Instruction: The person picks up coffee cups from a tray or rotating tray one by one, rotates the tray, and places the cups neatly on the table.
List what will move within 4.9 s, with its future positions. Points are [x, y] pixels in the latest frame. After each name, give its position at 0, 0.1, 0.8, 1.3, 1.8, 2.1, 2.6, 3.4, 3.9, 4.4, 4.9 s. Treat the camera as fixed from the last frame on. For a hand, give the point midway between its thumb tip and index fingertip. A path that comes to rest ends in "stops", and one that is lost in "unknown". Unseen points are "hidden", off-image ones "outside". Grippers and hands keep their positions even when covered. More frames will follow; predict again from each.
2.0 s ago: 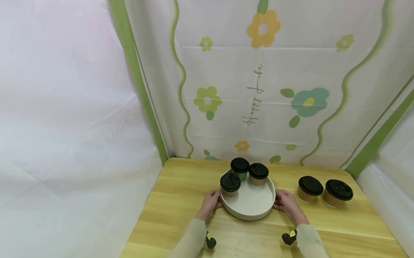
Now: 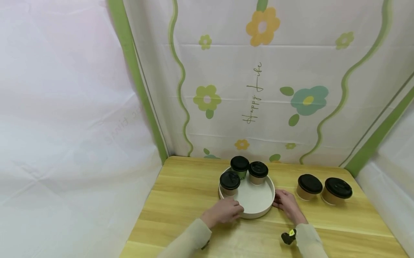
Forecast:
brown coffee cup with black lid: [258, 173] [258, 173] [261, 176] [263, 178] [263, 178] [263, 179] [264, 181] [265, 183] [265, 183] [265, 186] [265, 188]
green coffee cup with black lid: [240, 167] [240, 167] [243, 167] [246, 168] [246, 168] [246, 167] [249, 168] [251, 168] [251, 168] [254, 170] [257, 171]
small brown coffee cup with black lid: [230, 183] [230, 183] [230, 180] [230, 178] [230, 178] [230, 178] [231, 176] [232, 175] [232, 175] [235, 173] [236, 171]
left hand: [242, 216] [241, 216] [232, 212] [233, 209] [248, 218] [246, 218] [239, 216] [248, 215] [253, 217] [247, 217] [242, 214]

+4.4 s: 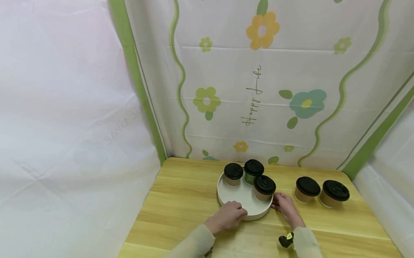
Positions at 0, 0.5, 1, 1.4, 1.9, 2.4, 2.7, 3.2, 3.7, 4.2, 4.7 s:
left hand: [246, 219] [240, 215] [226, 193] [216, 181] [215, 182] [215, 187] [217, 188] stops
right hand: [275, 195] [275, 196] [275, 196] [275, 195] [275, 194] [275, 196] [275, 195] [275, 194] [282, 183] [272, 178] [262, 182]

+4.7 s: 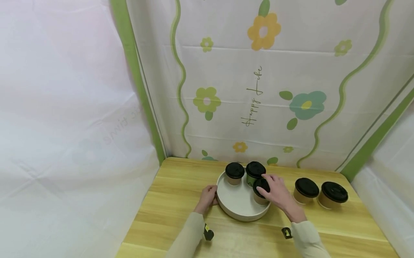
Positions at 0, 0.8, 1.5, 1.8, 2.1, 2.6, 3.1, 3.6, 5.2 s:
brown coffee cup with black lid: [263, 191] [262, 191] [263, 191] [268, 187] [276, 185] [284, 191] [299, 201] [317, 210] [343, 216]
right hand: [261, 183] [258, 189] [262, 186] [269, 182] [279, 180] [286, 186] [302, 196] [321, 203] [341, 202]

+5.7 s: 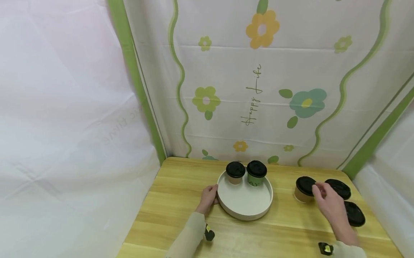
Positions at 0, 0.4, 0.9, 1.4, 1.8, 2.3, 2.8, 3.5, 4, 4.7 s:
right hand: [316, 187] [292, 186] [281, 189] [274, 192] stops

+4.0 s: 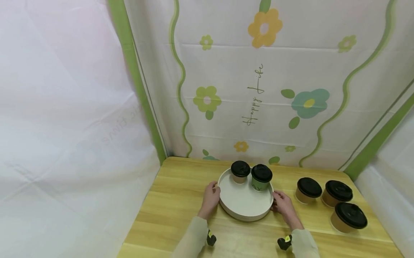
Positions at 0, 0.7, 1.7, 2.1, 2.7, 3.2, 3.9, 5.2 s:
green coffee cup with black lid: [261, 177] [261, 177] [263, 180] [264, 182] [264, 182] [265, 187] stops
small brown coffee cup with black lid: [240, 172] [240, 172] [244, 172] [246, 172] [246, 172] [249, 173] [253, 174] [253, 174]
left hand: [218, 187] [220, 195] [219, 190] [218, 189] [221, 198] [219, 192] stops
right hand: [275, 193] [274, 193] [274, 194] [275, 194] [275, 194] [276, 195] [281, 186] [258, 186]

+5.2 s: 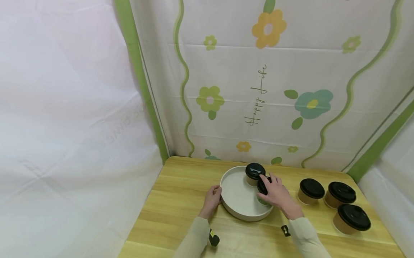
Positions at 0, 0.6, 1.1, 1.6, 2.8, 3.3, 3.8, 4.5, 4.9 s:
green coffee cup with black lid: [267, 190] [268, 189] [277, 185] [296, 192] [317, 212] [318, 214] [319, 214] [323, 214] [323, 214]
left hand: [221, 188] [221, 189] [221, 189] [221, 189] [221, 189] [221, 189] [221, 190] [221, 196] [222, 200]
right hand: [260, 186] [263, 184] [276, 179] [299, 185] [316, 203] [314, 204] [319, 198] [298, 186] [286, 191]

